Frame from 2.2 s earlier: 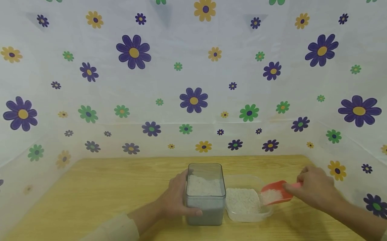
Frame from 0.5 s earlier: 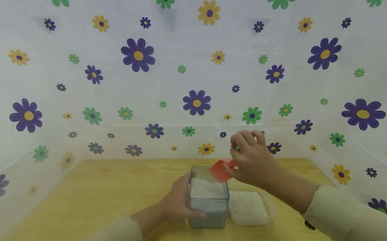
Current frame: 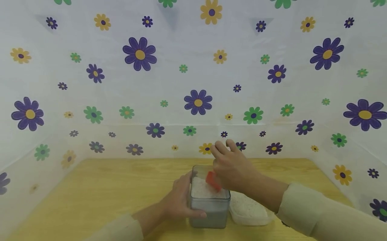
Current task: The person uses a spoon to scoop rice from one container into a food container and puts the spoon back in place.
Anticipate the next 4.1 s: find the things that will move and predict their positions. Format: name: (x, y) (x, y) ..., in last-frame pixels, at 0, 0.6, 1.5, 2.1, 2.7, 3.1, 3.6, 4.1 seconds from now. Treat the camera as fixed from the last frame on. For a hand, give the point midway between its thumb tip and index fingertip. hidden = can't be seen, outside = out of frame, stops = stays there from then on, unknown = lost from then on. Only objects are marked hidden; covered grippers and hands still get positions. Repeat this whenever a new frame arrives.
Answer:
red plastic scoop: (213, 180) (216, 184) (222, 168) (256, 170) (265, 190) (266, 189) (260, 180) (227, 166)
right hand: (214, 164) (219, 173) (231, 164) (261, 166) (263, 180) (268, 180) (260, 166) (231, 155)

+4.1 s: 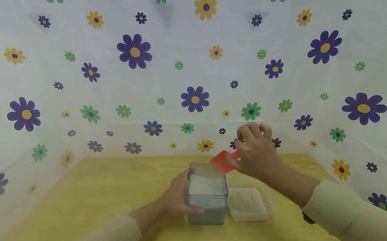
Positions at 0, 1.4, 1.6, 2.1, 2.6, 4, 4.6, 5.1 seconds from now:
red plastic scoop: (224, 163) (208, 185) (209, 184) (215, 177) (230, 165) (265, 179) (270, 183) (253, 183)
right hand: (227, 152) (209, 174) (211, 174) (222, 167) (235, 160) (265, 172) (268, 174) (252, 174)

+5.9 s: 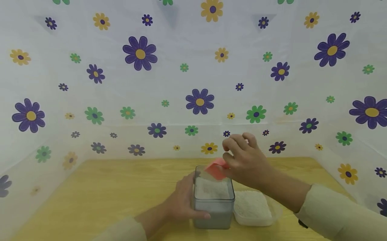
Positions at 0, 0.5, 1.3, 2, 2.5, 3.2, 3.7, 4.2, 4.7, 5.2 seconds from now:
red plastic scoop: (217, 169) (217, 175) (216, 182) (213, 183) (214, 183) (216, 179) (224, 169) (254, 169) (261, 183) (263, 191)
right hand: (216, 158) (204, 176) (207, 175) (208, 175) (211, 174) (218, 165) (227, 158) (253, 160) (260, 172) (263, 176)

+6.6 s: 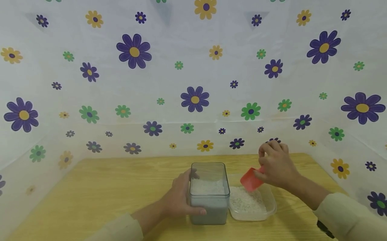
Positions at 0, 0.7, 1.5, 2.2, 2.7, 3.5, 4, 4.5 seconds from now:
red plastic scoop: (253, 179) (255, 176) (233, 156) (203, 188) (205, 188) (207, 187) (207, 186) (210, 181)
right hand: (250, 168) (251, 165) (235, 146) (204, 179) (205, 179) (205, 179) (208, 177) (214, 167)

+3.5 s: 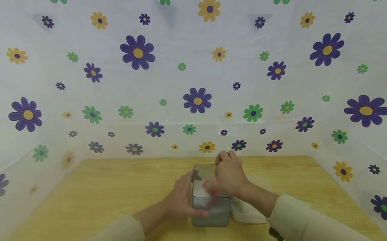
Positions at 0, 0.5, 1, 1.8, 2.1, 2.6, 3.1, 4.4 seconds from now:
red plastic scoop: (209, 189) (209, 187) (212, 182) (236, 165) (251, 170) (265, 177) (271, 181) (263, 183)
right hand: (207, 181) (210, 178) (217, 169) (239, 158) (252, 160) (263, 169) (268, 170) (263, 169)

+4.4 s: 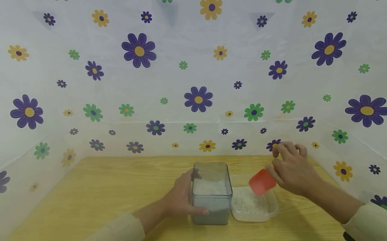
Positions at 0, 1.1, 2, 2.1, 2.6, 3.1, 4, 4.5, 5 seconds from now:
red plastic scoop: (263, 182) (225, 173) (207, 190) (207, 190) (207, 190) (207, 190) (208, 189) (210, 187) (214, 184)
right hand: (264, 168) (227, 160) (207, 176) (207, 177) (207, 175) (206, 173) (209, 169) (213, 169) (219, 167)

